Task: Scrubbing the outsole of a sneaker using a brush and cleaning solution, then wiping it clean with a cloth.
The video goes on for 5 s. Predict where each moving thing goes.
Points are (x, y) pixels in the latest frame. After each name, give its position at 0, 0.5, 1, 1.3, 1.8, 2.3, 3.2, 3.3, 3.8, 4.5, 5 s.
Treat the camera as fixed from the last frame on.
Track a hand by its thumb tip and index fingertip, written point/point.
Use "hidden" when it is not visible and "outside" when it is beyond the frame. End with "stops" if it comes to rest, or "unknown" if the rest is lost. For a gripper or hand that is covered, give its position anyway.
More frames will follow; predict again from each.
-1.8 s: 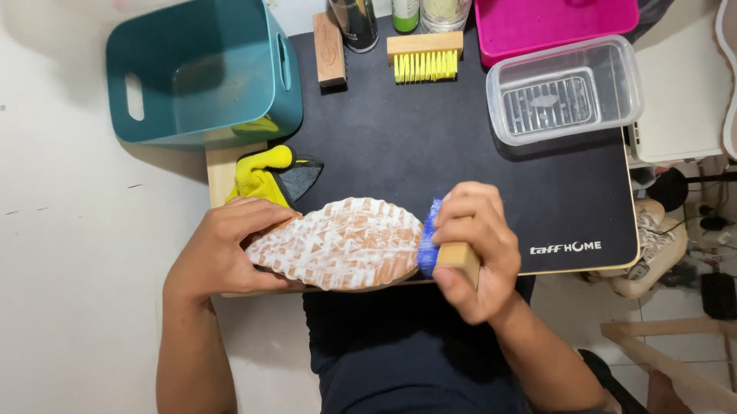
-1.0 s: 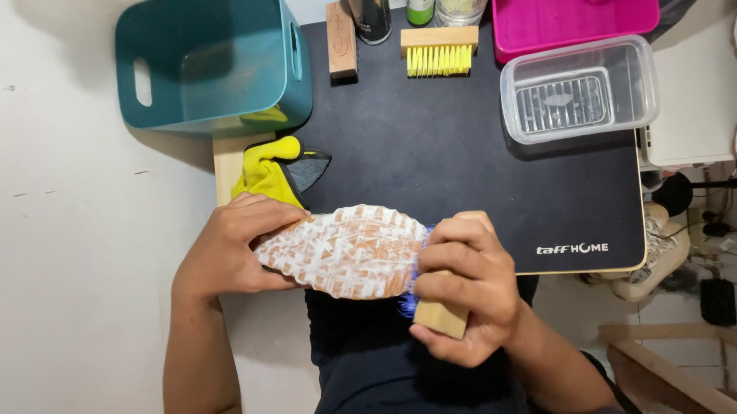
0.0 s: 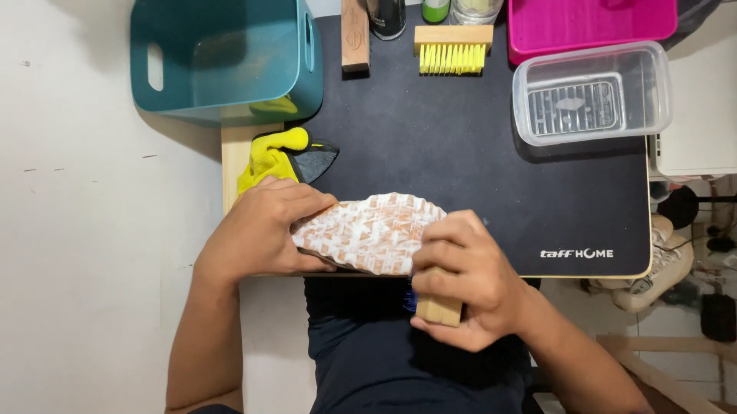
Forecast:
cream sneaker with gum sole: (350, 233) (352, 231) (347, 230) (352, 234) (351, 232) (354, 231) (349, 229) (350, 228) (353, 227) (353, 226) (371, 226)
wooden brush with blue bristles: (436, 294) (469, 236) (499, 253) (432, 270) (449, 210) (451, 199) (428, 194) (409, 235) (401, 283) (503, 201) (507, 260)
left hand: (337, 269)/(336, 206) (337, 269)/(335, 204) (329, 262)/(326, 206) (345, 260)/(344, 212) (339, 261)/(344, 209) (340, 259)/(346, 210) (339, 257)/(344, 209) (337, 260)/(343, 209) (342, 258)/(344, 212) (336, 252)/(344, 207) (363, 262)/(360, 205)
right hand: (413, 321)/(420, 292) (445, 251)/(455, 232) (485, 283)/(488, 251) (409, 286)/(419, 259) (422, 219)/(440, 200) (423, 204)/(441, 187) (398, 204)/(414, 185) (383, 252)/(401, 227) (374, 326)/(385, 301) (545, 183)/(499, 189) (531, 256)/(487, 241)

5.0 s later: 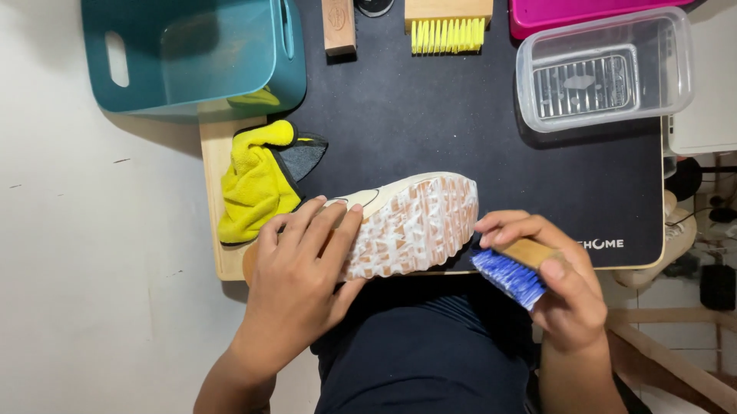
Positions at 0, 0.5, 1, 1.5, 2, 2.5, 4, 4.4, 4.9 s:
cream sneaker with gum sole: (368, 232) (367, 239) (354, 223) (351, 226) (349, 236) (349, 241) (368, 232) (370, 236) (366, 244)
wooden brush with blue bristles: (519, 268) (531, 271) (514, 270) (497, 278) (417, 209) (387, 175) (370, 291) (375, 289) (403, 235)
left hand: (361, 271)/(356, 212) (339, 291)/(301, 246) (311, 278)/(258, 203) (308, 270)/(258, 194) (312, 273)/(265, 209) (315, 282)/(264, 218) (332, 282)/(298, 195) (336, 285)/(300, 203) (337, 288)/(300, 205)
right hand: (548, 266)/(496, 245) (568, 269)/(514, 252) (544, 279)/(503, 257) (497, 307)/(487, 266) (388, 220)/(408, 194) (355, 190)/(375, 164) (344, 348)/(364, 327) (351, 347)/(374, 327) (374, 255)/(391, 234)

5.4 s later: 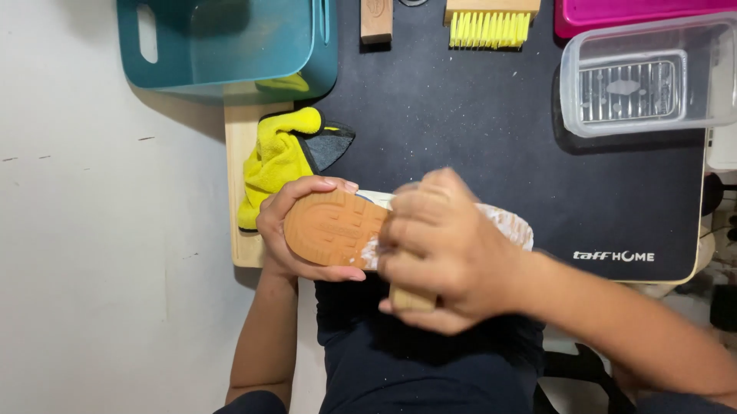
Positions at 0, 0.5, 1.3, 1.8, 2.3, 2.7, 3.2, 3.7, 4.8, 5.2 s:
cream sneaker with gum sole: (378, 230) (383, 235) (412, 251) (415, 245) (420, 249) (425, 249) (425, 246) (423, 257) (413, 265) (409, 265)
wooden brush with blue bristles: (412, 276) (426, 279) (481, 230) (471, 287) (513, 300) (559, 262) (528, 311) (520, 275) (464, 276) (461, 234)
left hand: (363, 276)/(331, 188) (368, 288)/(336, 199) (378, 289)/(338, 205) (376, 286)/(338, 202) (378, 283)/(341, 203) (379, 285)/(344, 204) (377, 280)/(342, 198) (386, 298)/(345, 216) (388, 312)/(345, 224) (384, 319)/(343, 221)
right hand: (381, 311)/(393, 271) (393, 322)/(405, 292) (445, 246)/(466, 223) (436, 321)/(453, 299) (481, 336)/(497, 310) (525, 284)/(545, 259) (494, 334)/(511, 307) (487, 301)/(506, 277) (427, 310)/(445, 286) (419, 244)/(444, 221)

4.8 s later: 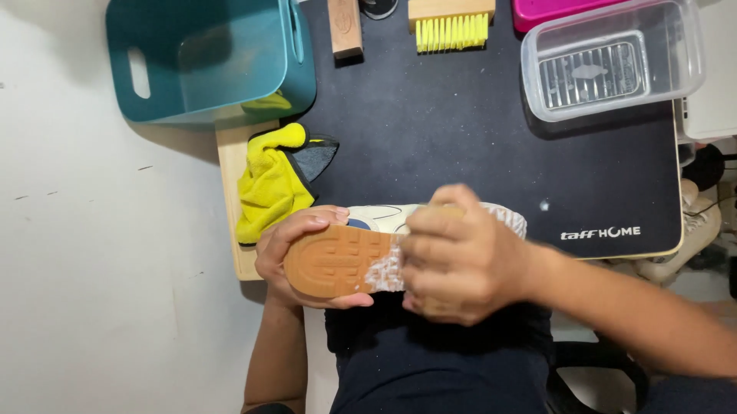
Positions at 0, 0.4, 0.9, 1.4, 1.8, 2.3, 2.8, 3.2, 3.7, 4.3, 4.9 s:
cream sneaker with gum sole: (391, 253) (387, 253) (397, 238) (399, 246) (400, 242) (411, 242) (412, 245) (409, 245) (408, 247) (403, 246) (401, 249)
wooden brush with blue bristles: (435, 255) (428, 216) (409, 284) (464, 258) (508, 232) (517, 261) (506, 290) (511, 246) (468, 270) (450, 244) (441, 254)
left hand: (374, 300)/(322, 221) (370, 307)/(319, 218) (367, 298)/(320, 212) (374, 297)/(325, 218) (375, 292)/(323, 215) (376, 288)/(327, 212) (377, 293)/(329, 217) (380, 293)/(329, 217) (385, 297)/(335, 218) (389, 300)/(334, 220) (387, 318)/(339, 224)
right hand: (402, 290)/(420, 267) (390, 230)/(412, 206) (371, 350)/(388, 321) (432, 298)/(445, 274) (474, 256)/(497, 228) (486, 283)/(508, 261) (479, 315)/(497, 291) (476, 264)/(500, 242) (432, 295)/(455, 283) (414, 269)/(435, 234) (407, 279)/(426, 246)

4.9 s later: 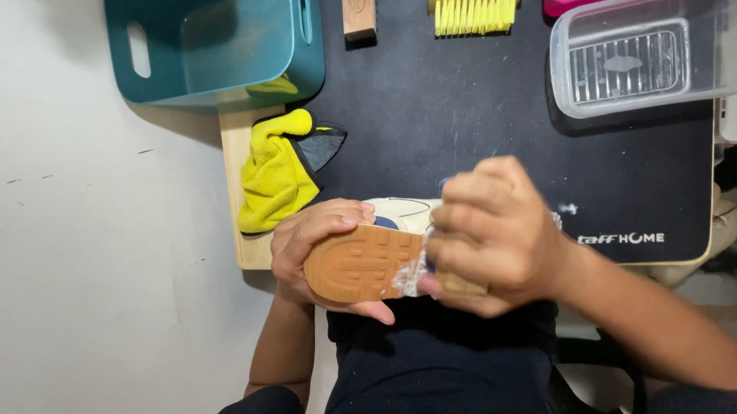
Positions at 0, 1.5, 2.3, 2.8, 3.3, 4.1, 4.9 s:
cream sneaker with gum sole: (415, 251) (443, 253) (421, 260) (376, 258) (355, 257) (291, 274) (303, 278)
wooden brush with blue bristles: (458, 259) (481, 314) (677, 239) (476, 107) (471, 82) (472, 102) (472, 102)
yellow and gray microfiber cloth: (284, 168) (284, 168) (284, 168) (284, 168) (284, 168) (281, 165) (406, 177)
left hand: (396, 323)/(350, 221) (408, 325)/(356, 223) (386, 337)/(322, 246) (350, 335)/(274, 260) (341, 339)/(257, 274) (292, 352)/(202, 308) (308, 344)/(210, 303)
right hand: (421, 285)/(442, 250) (437, 347)/(460, 327) outside/(688, 224) (460, 139)/(485, 94) (468, 121)/(515, 37) (329, 148)/(335, 145) (352, 255)/(370, 254)

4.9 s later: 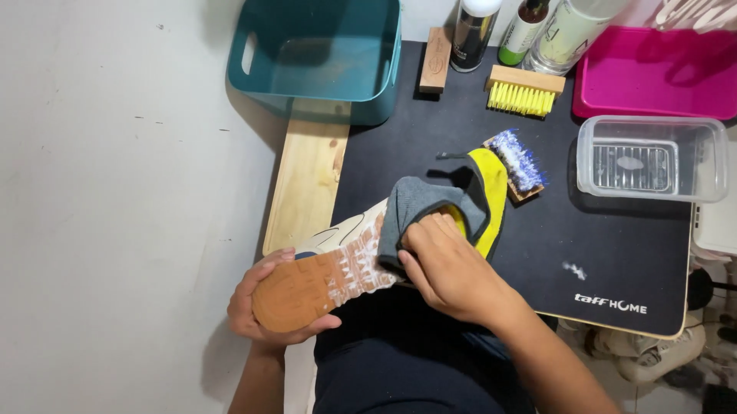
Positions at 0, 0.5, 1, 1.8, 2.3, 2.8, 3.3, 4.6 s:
cream sneaker with gum sole: (351, 265) (350, 261) (353, 266) (350, 266) (350, 258) (351, 259) (349, 250) (366, 244)
yellow and gray microfiber cloth: (447, 207) (444, 223) (450, 208) (438, 228) (444, 220) (441, 224) (442, 233) (448, 231)
left hand: (340, 326)/(270, 265) (371, 332)/(295, 287) (369, 343)/(300, 298) (377, 335)/(316, 297) (369, 318)/(299, 268) (374, 320)/(304, 274) (358, 308)/(288, 256) (381, 309)/(309, 250)
right hand: (402, 253)/(417, 256) (375, 290)/(380, 290) (419, 230)/(428, 200) (393, 294)/(382, 299) (382, 285)/(395, 250) (395, 276)/(385, 265) (399, 305)/(380, 287) (388, 298)/(384, 291)

